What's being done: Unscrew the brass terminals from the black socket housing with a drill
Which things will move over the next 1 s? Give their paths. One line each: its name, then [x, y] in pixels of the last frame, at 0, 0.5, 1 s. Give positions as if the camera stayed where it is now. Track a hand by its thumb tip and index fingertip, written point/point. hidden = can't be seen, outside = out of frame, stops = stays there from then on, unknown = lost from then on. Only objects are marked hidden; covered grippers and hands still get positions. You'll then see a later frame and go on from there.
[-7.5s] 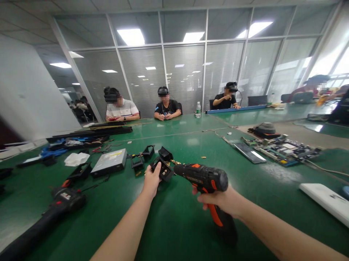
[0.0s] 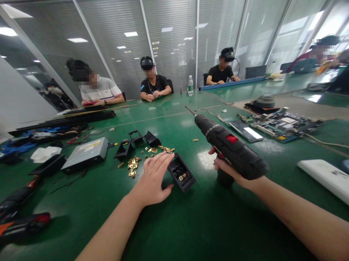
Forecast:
black socket housing with brass terminals: [181, 173] [185, 180] [170, 171]
left hand: [169, 183]/[175, 157] [178, 170]/[175, 174] [162, 157]/[160, 160]

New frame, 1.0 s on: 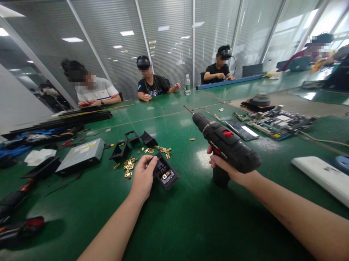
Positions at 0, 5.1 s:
black socket housing with brass terminals: [164, 172] [141, 169]
left hand: [157, 158]/[155, 161] [138, 157]/[138, 157]

